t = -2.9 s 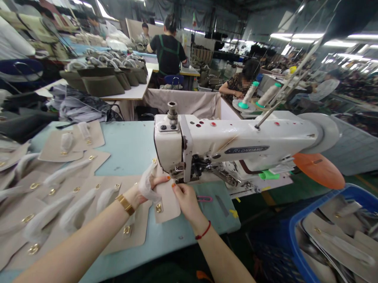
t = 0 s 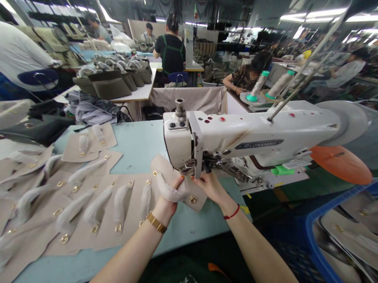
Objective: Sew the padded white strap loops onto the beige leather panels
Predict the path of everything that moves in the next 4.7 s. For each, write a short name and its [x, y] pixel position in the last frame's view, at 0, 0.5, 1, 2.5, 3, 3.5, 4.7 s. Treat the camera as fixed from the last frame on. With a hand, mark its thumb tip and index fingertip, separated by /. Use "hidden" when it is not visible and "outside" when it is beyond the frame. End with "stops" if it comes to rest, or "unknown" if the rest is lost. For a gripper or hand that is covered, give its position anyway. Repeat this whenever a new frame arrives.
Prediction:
beige leather panel with white strap: [176, 186] [176, 185] [172, 180] [169, 179] [167, 175] [166, 172] [159, 178]
left hand: [185, 176]/[178, 167] [182, 169]/[179, 161] [181, 163]/[181, 162] [182, 187]/[182, 194] [182, 180]/[174, 193] [182, 177]/[180, 175] [153, 205]/[149, 195]
right hand: [193, 178]/[196, 187] [189, 180]/[189, 189] [184, 180]/[184, 190] [187, 189]/[184, 198] [191, 216]/[187, 220] [191, 216]/[187, 220] [191, 189]/[184, 191]

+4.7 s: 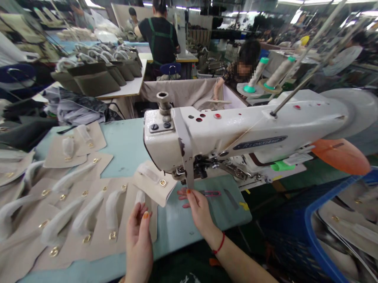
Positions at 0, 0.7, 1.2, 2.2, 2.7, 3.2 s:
beige leather panel with white strap: [152, 181] [144, 188] [147, 197] [149, 185] [151, 181] [149, 178]
left hand: [147, 211]/[142, 199] [167, 195]/[171, 179] [174, 193]/[172, 177] [172, 180]/[167, 178] [170, 173]/[165, 170] [168, 176]/[165, 177]
right hand: [187, 190]/[180, 192] [177, 180]/[175, 191] [180, 182]/[182, 195] [183, 186]/[181, 200] [180, 178]/[179, 192] [178, 176]/[175, 187]

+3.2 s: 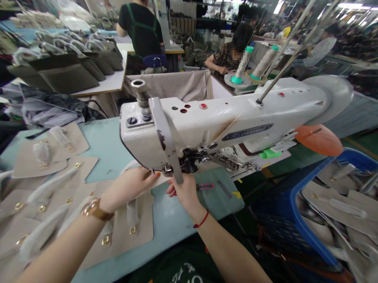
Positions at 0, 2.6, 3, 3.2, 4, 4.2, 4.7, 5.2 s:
beige leather panel with white strap: [139, 179] [149, 213] [146, 217] [146, 217] [159, 222] [158, 224] [167, 224] [179, 216]
left hand: [158, 175]/[155, 176] [174, 182]/[177, 193] [165, 175]/[163, 164] [165, 168]/[159, 161] [171, 175]/[174, 172] [171, 174]/[173, 173] [171, 174]/[173, 173] [168, 173]/[168, 175]
right hand: [170, 173]/[168, 185] [185, 197]/[181, 203] [166, 178]/[162, 186] [167, 179]/[165, 190] [168, 180]/[170, 190] [168, 181]/[171, 191] [169, 180]/[174, 189] [173, 180]/[181, 189]

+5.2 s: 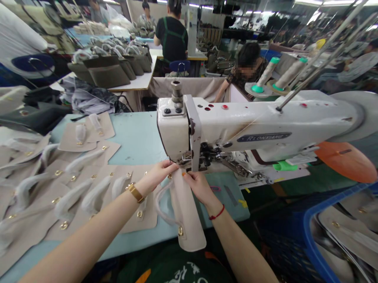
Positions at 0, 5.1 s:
beige leather panel with white strap: [184, 208] [157, 157]
beige leather panel with white strap: [141, 210] [150, 200]
left hand: [180, 166]/[179, 169] [114, 229]/[140, 219]
right hand: [183, 174]/[189, 184] [169, 205]/[165, 206]

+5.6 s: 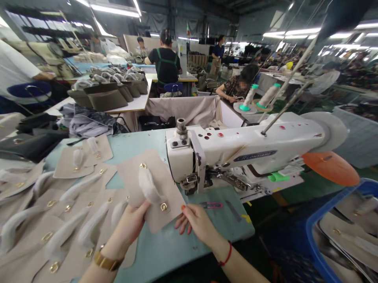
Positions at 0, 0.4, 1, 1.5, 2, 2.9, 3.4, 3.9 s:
beige leather panel with white strap: [151, 189] [160, 178] [163, 182] [162, 179] [161, 178] [156, 180] [152, 198] [161, 211]
left hand: [152, 197]/[153, 187] [165, 175]/[166, 170] [169, 186]/[172, 188] [171, 191]/[172, 197] [169, 188]/[169, 199] [171, 192]/[167, 206] [177, 205]/[180, 215] [192, 212]/[201, 228]
right hand: [181, 204]/[178, 218] [184, 190]/[181, 202] [183, 192]/[178, 200] [182, 192]/[179, 202] [183, 188]/[176, 201] [180, 188]/[175, 200] [182, 189]/[183, 206] [190, 193]/[193, 207]

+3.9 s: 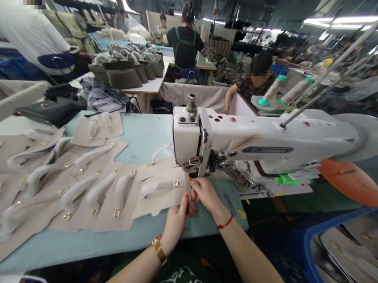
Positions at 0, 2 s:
beige leather panel with white strap: [162, 159] [180, 102]
left hand: [190, 197]/[196, 213] [147, 122]/[150, 113]
right hand: [191, 178]/[192, 193] [210, 202]/[207, 201]

